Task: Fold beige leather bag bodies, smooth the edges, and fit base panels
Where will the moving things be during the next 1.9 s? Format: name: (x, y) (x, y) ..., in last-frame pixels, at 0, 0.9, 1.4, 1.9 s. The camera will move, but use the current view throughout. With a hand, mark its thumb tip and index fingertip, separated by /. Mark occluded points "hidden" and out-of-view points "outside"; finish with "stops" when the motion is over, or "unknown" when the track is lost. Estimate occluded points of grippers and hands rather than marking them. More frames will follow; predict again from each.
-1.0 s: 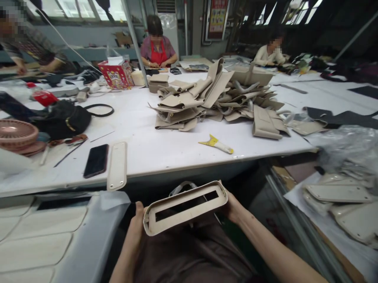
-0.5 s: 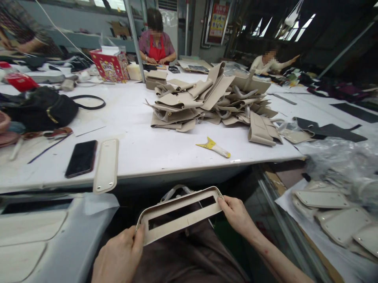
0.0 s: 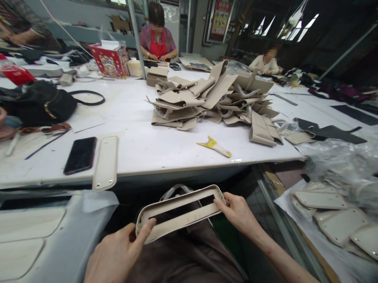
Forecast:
left hand: (148, 224)/(139, 242) (136, 227)/(134, 235) (140, 219)/(135, 235) (140, 216)/(152, 212)
right hand: (216, 198)/(226, 210) (217, 197)/(225, 206) (221, 193)/(224, 201) (222, 193)/(213, 197)

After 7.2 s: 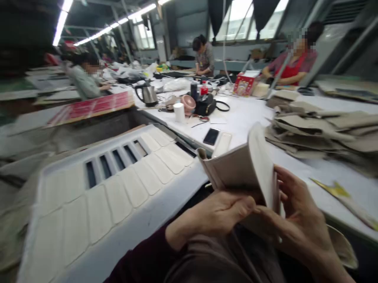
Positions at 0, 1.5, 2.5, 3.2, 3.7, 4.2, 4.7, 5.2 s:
beige leather bag body: (236, 182) (284, 214) (281, 221) (278, 227) (281, 229) (289, 225) (291, 226) (294, 227)
cream oblong base panel: (263, 169) (313, 199) (297, 204) (287, 217) (287, 220) (296, 220) (299, 221) (301, 222)
left hand: (258, 204)/(272, 215) (256, 194)/(255, 191) unknown
right hand: (261, 206)/(281, 170) (311, 219)/(338, 196) (301, 219)/(307, 195) (298, 241)/(283, 204) (292, 227)/(278, 209) (267, 214)/(260, 205) (266, 212)/(254, 205) (256, 208)/(258, 207)

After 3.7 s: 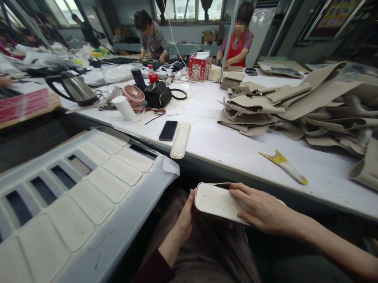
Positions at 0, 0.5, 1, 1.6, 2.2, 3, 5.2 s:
beige leather bag body: (233, 216) (239, 210) (241, 210) (244, 209) (246, 212) (244, 210) (236, 208)
cream oblong base panel: (237, 205) (244, 204) (246, 205) stops
left hand: (193, 190)/(204, 187) (193, 189)/(206, 189) (192, 189)/(204, 189) (192, 188)/(204, 188) (195, 189)/(205, 190) (204, 191)/(204, 188) (273, 221)/(291, 226)
right hand: (241, 212)/(230, 196) (219, 207)/(214, 199) (218, 206)/(208, 200) (209, 204)/(212, 201) (207, 207)/(207, 198) (206, 206)/(206, 197) (266, 200)/(257, 205)

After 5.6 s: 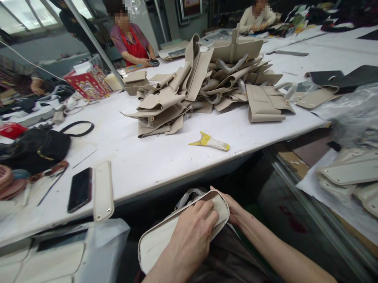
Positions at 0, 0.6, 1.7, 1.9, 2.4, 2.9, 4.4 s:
beige leather bag body: (184, 233) (182, 231) (181, 239) stops
cream oblong base panel: (183, 231) (180, 230) (179, 234) (180, 234) (180, 235) (180, 234) (164, 247)
left hand: (213, 224)/(219, 222) (209, 222)/(219, 215) (209, 193)/(215, 192) (209, 194)/(216, 197) (210, 194)/(220, 196) (212, 195)/(220, 197) (141, 240)/(160, 229)
right hand: (211, 188)/(211, 200) (224, 213)/(221, 205) (220, 207)/(218, 203) (220, 208)/(216, 203) (219, 209)/(215, 203) (220, 199)/(216, 209) (164, 252)/(153, 252)

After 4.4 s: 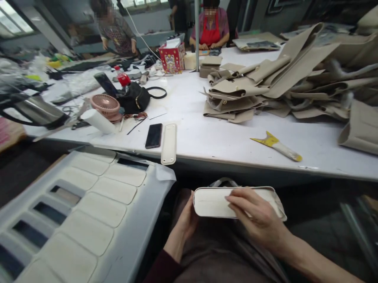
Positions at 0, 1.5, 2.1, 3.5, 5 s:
cream oblong base panel: (237, 203) (229, 205) (236, 204) (240, 205) (235, 204)
left hand: (194, 192)/(206, 193) (190, 195)/(200, 188) unknown
right hand: (236, 206)/(226, 201) (205, 207)/(194, 201) (207, 207)/(195, 201) (208, 208)/(198, 203) (208, 209)/(195, 206)

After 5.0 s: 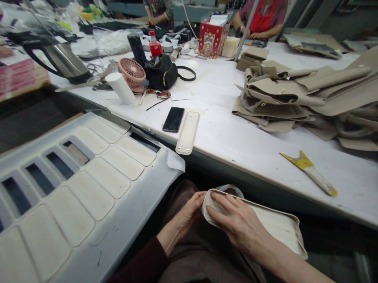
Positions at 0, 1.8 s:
left hand: (203, 197)/(210, 194) (204, 188)/(212, 193)
right hand: (220, 216)/(206, 209) (224, 216)/(203, 202)

